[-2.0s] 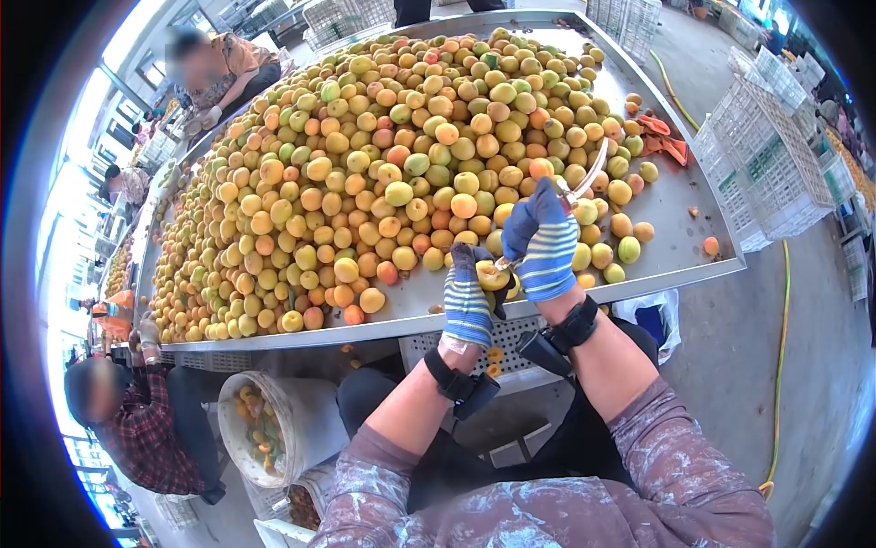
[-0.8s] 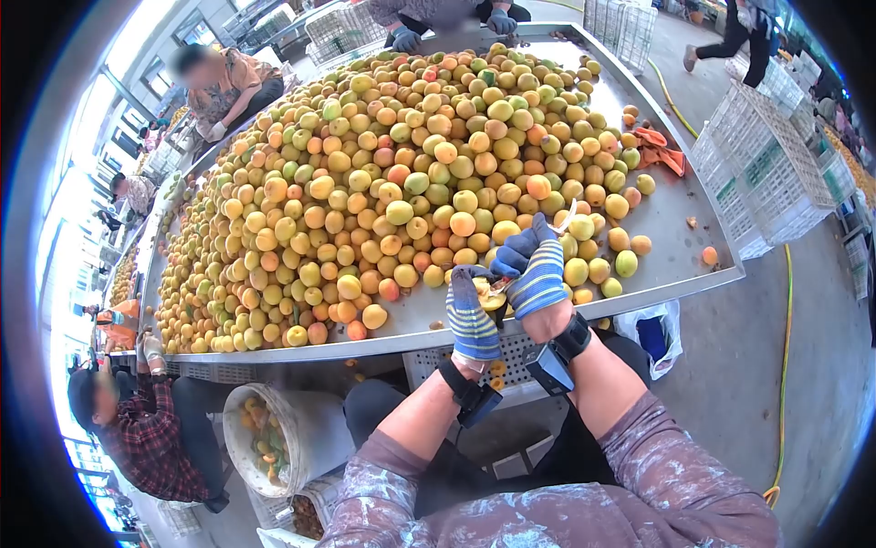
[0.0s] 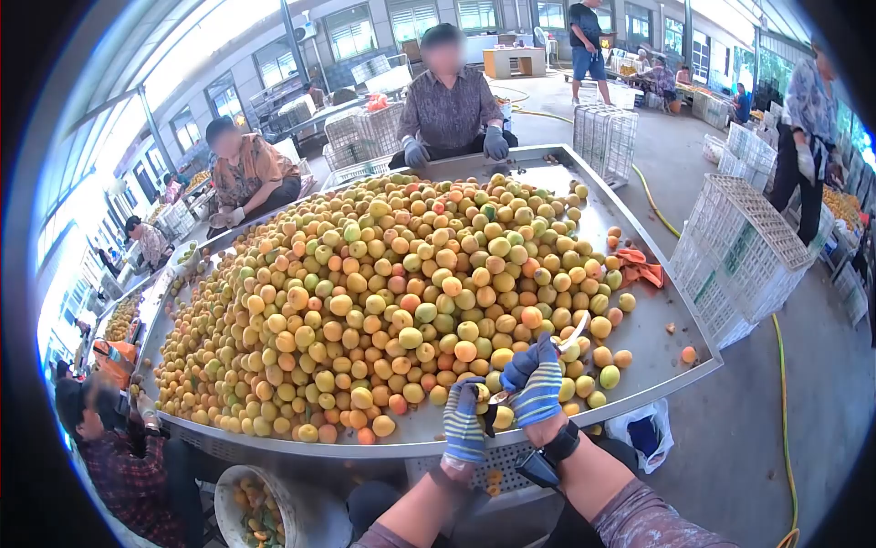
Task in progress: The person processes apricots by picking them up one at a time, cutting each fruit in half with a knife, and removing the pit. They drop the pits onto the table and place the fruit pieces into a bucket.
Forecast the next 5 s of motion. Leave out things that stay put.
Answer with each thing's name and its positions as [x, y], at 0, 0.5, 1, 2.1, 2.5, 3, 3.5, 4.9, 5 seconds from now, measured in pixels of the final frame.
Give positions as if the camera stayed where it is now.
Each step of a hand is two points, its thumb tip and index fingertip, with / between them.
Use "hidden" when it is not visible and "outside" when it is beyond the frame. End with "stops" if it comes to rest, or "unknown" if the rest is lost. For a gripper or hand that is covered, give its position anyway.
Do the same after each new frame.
curved knife with red handle: [558, 349] [561, 342] [526, 362] [534, 352] [547, 348] [544, 353] [543, 349] [564, 341] [564, 340]
left hand: [466, 383]/[477, 379] [473, 377]/[505, 398] [485, 385]/[503, 398] [498, 389]/[508, 399] [487, 388]/[502, 395] [476, 383]/[499, 397] [480, 387]/[503, 401] [484, 394]/[491, 397] [490, 396]/[497, 396]
right hand: [549, 332]/[539, 367] [547, 325]/[541, 362] [496, 359]/[494, 374] [509, 350]/[505, 372] [534, 333]/[535, 362] [533, 337]/[534, 368] [527, 338]/[529, 365] [549, 324]/[543, 360] [547, 325]/[539, 359]

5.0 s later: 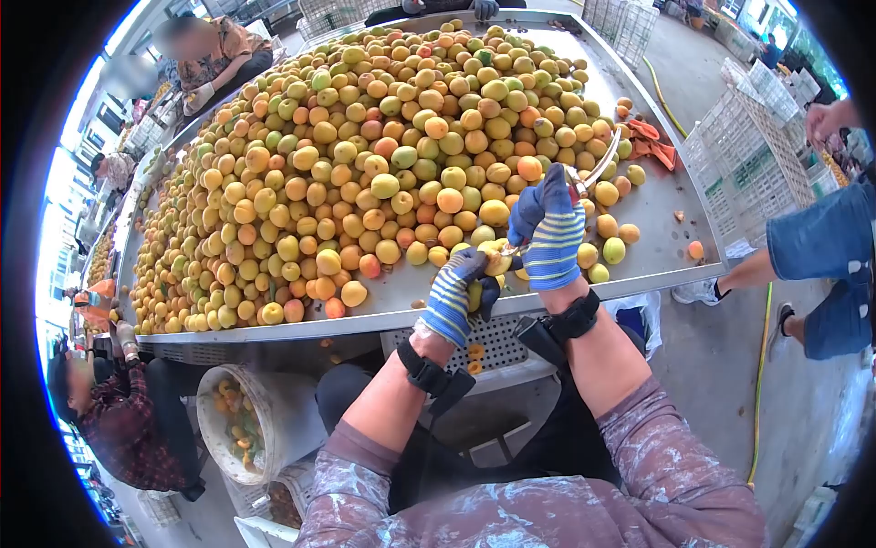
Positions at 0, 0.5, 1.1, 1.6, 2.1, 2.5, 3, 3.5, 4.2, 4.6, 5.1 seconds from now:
curved knife with red handle: [580, 188] [588, 192] [558, 204] [578, 203] [569, 205] [562, 208] [562, 208] [561, 213] [585, 192] stops
split yellow-green apricot: [493, 262] [504, 266] [504, 276] [498, 269] [493, 270] [486, 269] [484, 269] [483, 265] [494, 251] stops
left hand: [481, 253]/[488, 254] [501, 262]/[518, 251] [490, 244]/[510, 242] [469, 234]/[504, 245] [452, 240]/[493, 249] [444, 238]/[486, 248] [437, 239]/[479, 254] [436, 236]/[482, 246] [477, 238]/[496, 244] [489, 244]/[498, 237] [506, 254]/[505, 248]
right hand: [560, 166]/[547, 208] [564, 171]/[549, 211] [529, 185]/[522, 227] [551, 183]/[540, 231] [554, 184]/[550, 227] [547, 188]/[545, 229] [547, 189]/[540, 229] [548, 191]/[543, 228] [569, 168]/[557, 217] [552, 177]/[538, 211] [568, 174]/[557, 222]

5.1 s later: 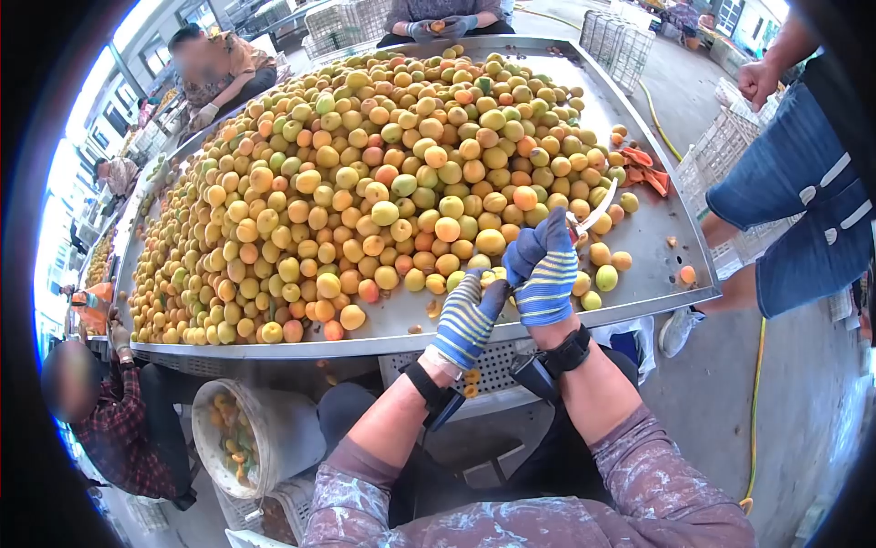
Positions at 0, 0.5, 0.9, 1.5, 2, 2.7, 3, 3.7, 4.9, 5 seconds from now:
curved knife with red handle: [576, 230] [578, 232] [510, 231] [486, 254] [508, 257] [506, 241] [487, 261] [474, 360] [531, 272] [512, 290]
split yellow-green apricot: [493, 278] [491, 283] [463, 275] [462, 272] [472, 288] [390, 297] [227, 408] [439, 378] [514, 379] [514, 379]
orange-yellow apricot: hidden hidden hidden hidden hidden hidden hidden hidden [495, 296] [479, 324]
left hand: [500, 283]/[500, 277] [496, 281]/[501, 282] [469, 274]/[463, 253] [466, 283]/[461, 282] [472, 278]/[470, 288] [341, 264]/[370, 269] [201, 402]/[207, 395] [427, 375]/[458, 367] [428, 367]/[455, 359] [429, 345]/[456, 334]
right hand: [561, 208]/[550, 254] [566, 212]/[555, 257] [497, 238]/[489, 257] [471, 274]/[464, 267] [481, 268]/[475, 272] [480, 255]/[469, 264] [464, 275]/[457, 270] [473, 383]/[465, 347] [499, 285]/[506, 282] [484, 312]/[488, 303]

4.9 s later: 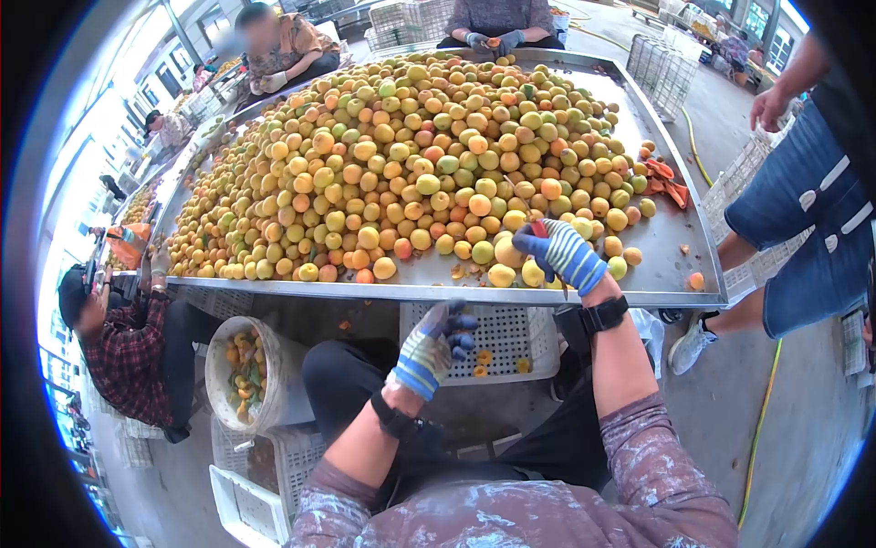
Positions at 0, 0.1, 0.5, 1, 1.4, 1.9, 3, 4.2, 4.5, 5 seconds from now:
curved knife with red handle: [542, 236] [523, 245] [527, 235] [483, 241] [480, 236] [479, 233] [482, 256] [478, 258] [463, 253] [503, 239]
orange-yellow apricot: [509, 252] [492, 271] [470, 261] [467, 253] [460, 247] [449, 235] [459, 242] [455, 242] [452, 242] [479, 260]
left hand: [443, 304]/[467, 306] [447, 283]/[472, 283] [455, 254]/[477, 248] [451, 243]/[476, 240] [448, 236]/[465, 232] [431, 225]/[462, 219] [459, 234]/[461, 221] [468, 243]/[463, 233] [450, 239]/[455, 226] [475, 253]/[473, 230]
right hand: [513, 240]/[521, 244] [497, 258]/[502, 256] [511, 236]/[507, 247] [479, 252]/[486, 258] [476, 241]/[470, 265] [483, 235]/[480, 265] [476, 266]/[488, 274] [474, 264]/[476, 264] [469, 258]/[475, 290] [488, 244]/[501, 239]

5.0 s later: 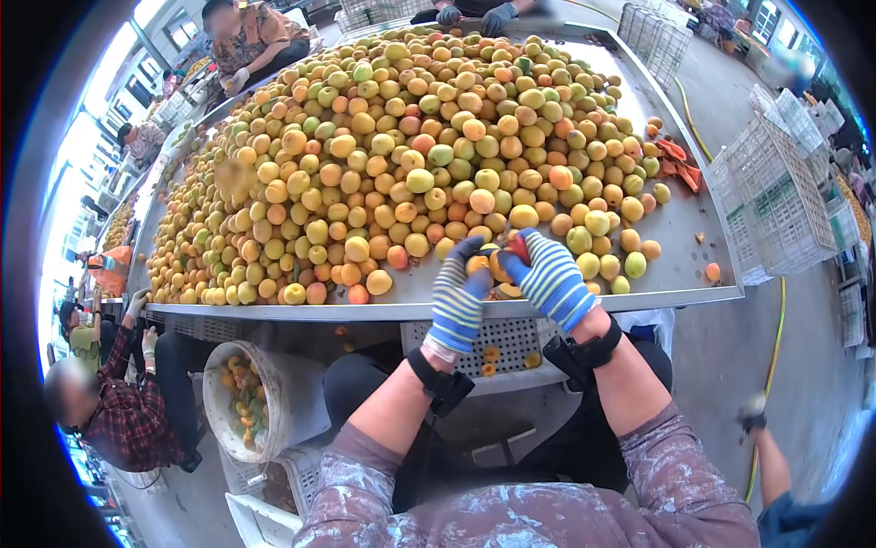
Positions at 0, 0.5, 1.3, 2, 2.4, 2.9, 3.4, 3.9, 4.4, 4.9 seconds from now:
curved knife with red handle: [516, 247] [522, 214] [568, 197] [613, 186] [508, 263] [508, 265] [497, 234] [502, 247] [532, 219] [498, 235]
orange-yellow apricot: [489, 273] [470, 277] [504, 287] [488, 285] [505, 361] [486, 346] [465, 331] [465, 331] [465, 331] hidden
yellow-green apricot: hidden [507, 282] [507, 282] [507, 282] [513, 281] [508, 280] [480, 272] [477, 262] [466, 253] [473, 250]
left hand: [485, 267]/[480, 237] [442, 247]/[475, 248] [474, 244]/[510, 262] [480, 259]/[497, 258] [529, 331]/[531, 346] [528, 357]/[531, 351] [476, 265]/[484, 256] [468, 252]/[480, 245] [447, 242]/[466, 237] [457, 244]/[473, 230]
right hand: [500, 255]/[513, 246] [500, 230]/[508, 243] [544, 190]/[535, 222] [598, 175]/[594, 208] [508, 278]/[519, 260] [508, 281]/[523, 267] [482, 251]/[495, 260] [486, 265]/[494, 243] [528, 226]/[535, 228] [500, 250]/[506, 247]

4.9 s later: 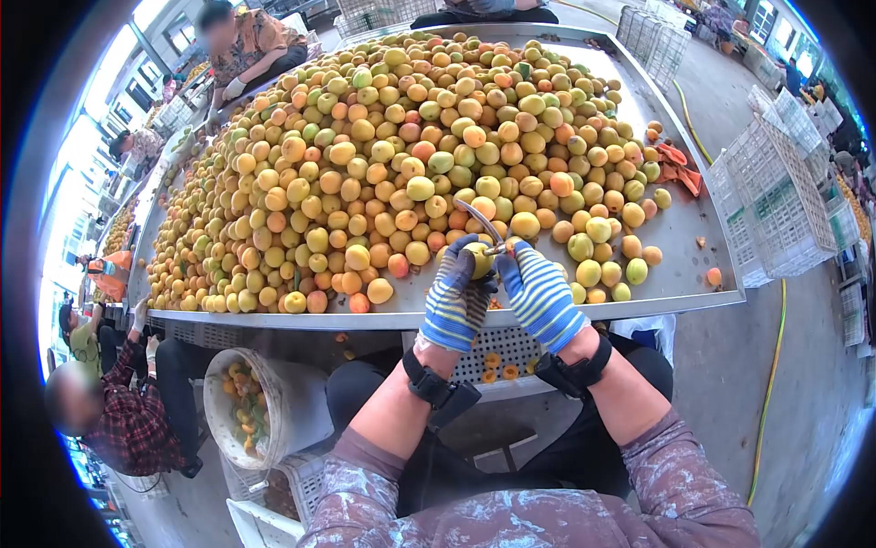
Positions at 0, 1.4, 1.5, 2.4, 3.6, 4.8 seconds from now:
curved knife with red handle: [500, 244] [488, 264] [488, 269] [483, 274] [486, 273] [490, 283]
yellow-green apricot: [475, 260] [465, 254] [467, 256] [459, 259] [464, 256] [453, 258]
left hand: [458, 253]/[474, 239] [454, 250]/[459, 228] [457, 251]/[460, 228] [452, 247]/[470, 244] [446, 240]/[478, 243] [471, 267]/[422, 229]
right hand: [502, 259]/[508, 255] [489, 280]/[503, 279] [488, 282]/[504, 285] [482, 287]/[493, 278] [487, 284]/[497, 274] [493, 294]/[481, 286]

